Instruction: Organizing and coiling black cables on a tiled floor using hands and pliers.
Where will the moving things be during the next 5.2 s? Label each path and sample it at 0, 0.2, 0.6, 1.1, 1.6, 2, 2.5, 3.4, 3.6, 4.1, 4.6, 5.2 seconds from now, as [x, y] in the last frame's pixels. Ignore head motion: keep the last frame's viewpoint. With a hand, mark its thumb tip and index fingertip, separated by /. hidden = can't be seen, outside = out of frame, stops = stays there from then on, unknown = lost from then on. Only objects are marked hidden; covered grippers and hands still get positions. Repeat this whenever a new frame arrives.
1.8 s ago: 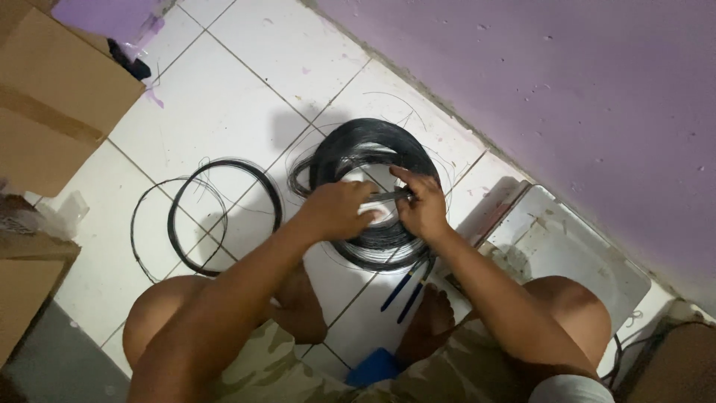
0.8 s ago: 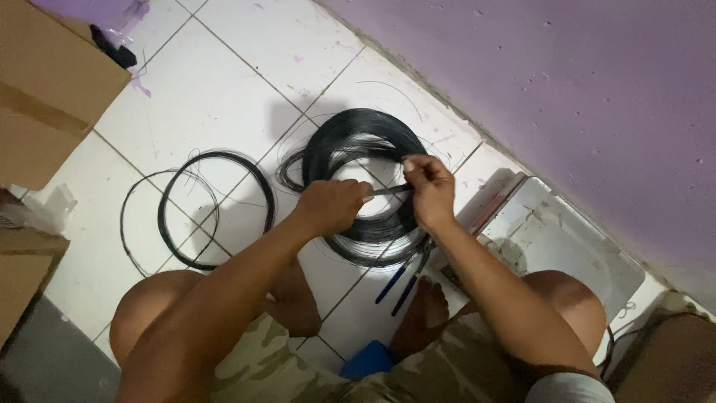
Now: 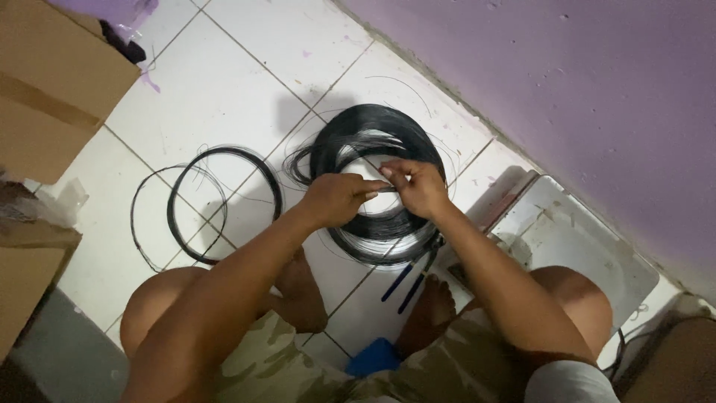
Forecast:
loose bundle of black wire loops: [358, 174] [354, 171] [353, 168] [361, 166] [369, 168] [368, 169] [367, 174] [372, 164] [371, 166] [371, 167] [373, 165] [369, 173]
left hand: [374, 190]/[386, 182] [372, 191]/[384, 184] [376, 185]/[386, 182] [377, 183]/[386, 178] [377, 184]/[384, 182] [368, 187]/[386, 180] [365, 197]/[376, 195] [386, 185]/[388, 176] [382, 184]/[389, 178] [382, 184]/[386, 173] [385, 185]/[394, 177] [381, 199]/[377, 201]
right hand: [384, 170]/[381, 167] [384, 190]/[381, 186] [389, 197]/[382, 191] [408, 202]/[388, 176] [385, 190]/[388, 181] [382, 188]/[390, 183] [390, 197]/[387, 190] [390, 184]/[403, 174] [393, 182]/[398, 177] [383, 194]/[383, 182] [394, 177]/[406, 175] [394, 193]/[386, 190]

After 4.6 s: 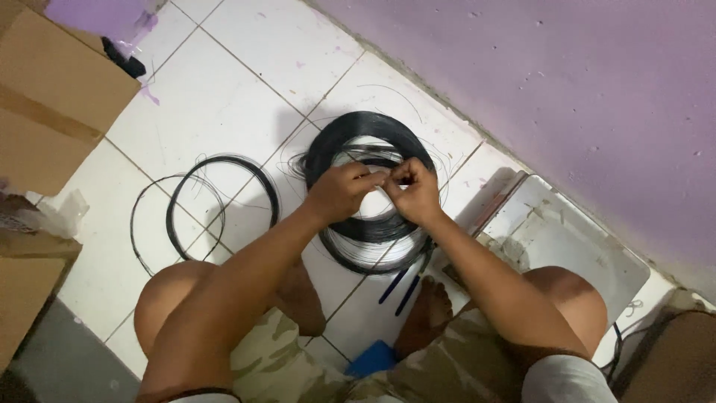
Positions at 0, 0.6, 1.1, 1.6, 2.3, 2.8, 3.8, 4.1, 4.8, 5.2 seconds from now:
loose bundle of black wire loops: [364, 167] [360, 174] [359, 169] [355, 167] [362, 169] [367, 187] [379, 203] [385, 204] [385, 172] [388, 187]
left hand: [375, 185]/[384, 178] [372, 200]/[369, 202] [383, 190]/[372, 187] [380, 187]/[381, 178] [375, 192]/[377, 182] [357, 242]/[352, 245] [400, 270]/[389, 270] [400, 266]/[391, 261] [392, 216]/[380, 211] [388, 222]/[381, 218]
right hand: [385, 178]/[396, 176] [384, 192]/[377, 191] [384, 189]/[378, 185] [388, 185]/[383, 175] [379, 192]/[373, 169] [400, 226]/[406, 223] [426, 236]/[433, 242] [424, 239]/[428, 235] [436, 167]/[438, 178] [437, 174]/[449, 195]

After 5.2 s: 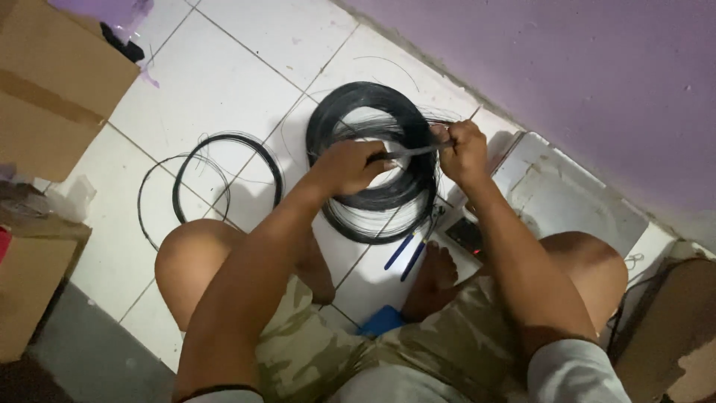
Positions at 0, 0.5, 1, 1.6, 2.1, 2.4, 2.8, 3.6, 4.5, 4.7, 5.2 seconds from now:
loose bundle of black wire loops: [389, 139] [379, 166] [375, 173] [375, 171] [377, 148] [377, 149] [391, 138] [390, 111] [380, 110] [377, 66] [370, 45]
left hand: [392, 165]/[384, 167] [384, 237]/[374, 229] [365, 228]/[361, 232] [364, 228]/[358, 229] [364, 208]/[359, 200] [367, 218]/[364, 204] [365, 186]/[363, 177] [382, 147]/[373, 156] [382, 117]/[375, 131] [356, 81]/[347, 108] [342, 66]/[331, 93]
right hand: [436, 127]/[449, 147] [430, 207]/[428, 201] [406, 227]/[406, 224] [393, 234]/[393, 225] [398, 217]/[399, 202] [395, 220]/[401, 206] [409, 179]/[406, 174] [404, 142]/[410, 141] [423, 133]/[453, 94] [423, 136]/[455, 101] [434, 120]/[479, 108]

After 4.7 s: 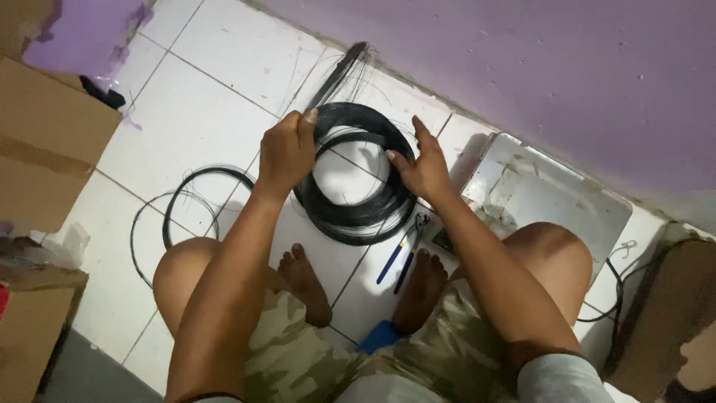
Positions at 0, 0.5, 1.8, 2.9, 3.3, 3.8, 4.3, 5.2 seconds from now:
loose bundle of black wire loops: [330, 95] [319, 78] [264, 76] [356, 178] [353, 171] [358, 159] [312, 112] [346, 127]
left hand: [311, 112]/[308, 138] [293, 101]/[290, 125] [229, 72]/[246, 86] [389, 240]/[382, 228] [389, 230]/[378, 219] [356, 186]/[358, 193] [314, 133]/[315, 143] [350, 149]/[350, 163]
right hand: [389, 154]/[416, 117] [400, 137]/[444, 120] [383, 135]/[431, 111] [418, 196]/[416, 198] [392, 189]/[405, 192] [354, 177]/[385, 156] [353, 163]/[386, 135] [375, 185]/[396, 155]

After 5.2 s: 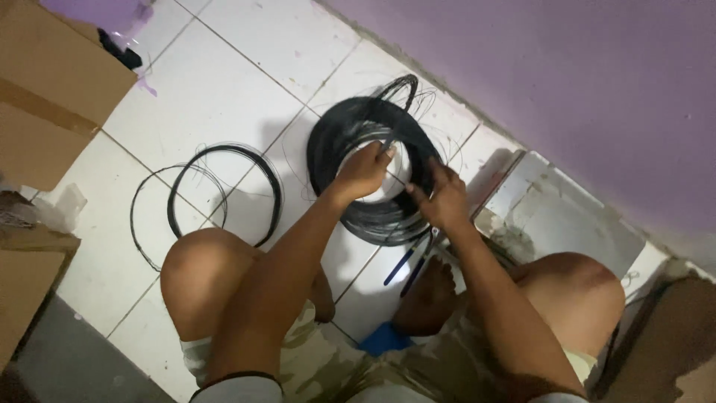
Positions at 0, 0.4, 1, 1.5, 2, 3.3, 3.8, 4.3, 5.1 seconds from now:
loose bundle of black wire loops: [389, 123] [385, 166] [370, 170] [375, 164] [377, 164] [391, 148] [391, 166] [393, 162] [397, 156]
left hand: [391, 147]/[385, 161] [414, 218]/[406, 223] [389, 242]/[388, 228] [400, 227]/[394, 221] [408, 226]/[396, 225] [402, 193]/[390, 187] [407, 222]/[402, 212] [410, 216]/[399, 212] [413, 211]/[401, 192]
right hand: [407, 186]/[431, 158] [427, 205]/[450, 191] [407, 213]/[409, 216] [414, 192]/[431, 198] [419, 185]/[430, 201] [404, 169]/[419, 166] [455, 169]/[444, 187] [440, 168]/[423, 180] [442, 163]/[418, 168]

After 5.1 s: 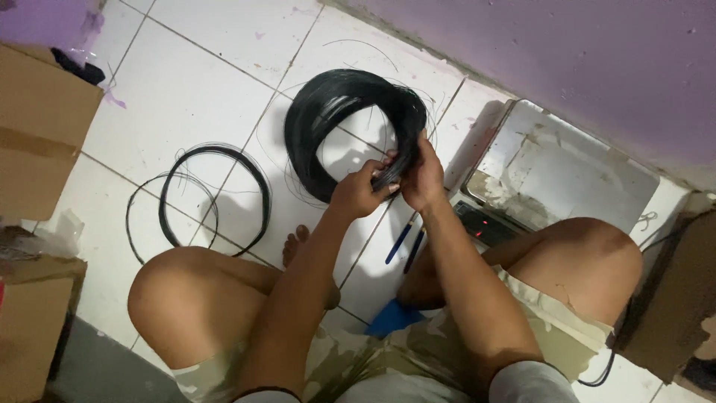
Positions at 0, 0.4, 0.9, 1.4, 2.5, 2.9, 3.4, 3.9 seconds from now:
loose bundle of black wire loops: [371, 132] [368, 133] [342, 118] [335, 94] [353, 138] [354, 146] [372, 135] [365, 119]
blue-handled pliers: [415, 232] [415, 232] [415, 232] [415, 232] [415, 232] [416, 230] [408, 226] [414, 201]
left hand: [397, 188]/[383, 169] [387, 186]/[374, 191] [390, 198]/[376, 200] [377, 189]/[369, 195] [387, 200]/[373, 194] [381, 211]/[377, 201] [392, 182]/[384, 194] [357, 148]/[351, 161]
right hand: [421, 132]/[397, 141] [386, 146]/[398, 146] [391, 144]/[401, 151] [391, 138]/[405, 148] [401, 157]/[403, 170] [412, 219]/[417, 212] [402, 226]/[413, 217] [413, 195]/[413, 193]

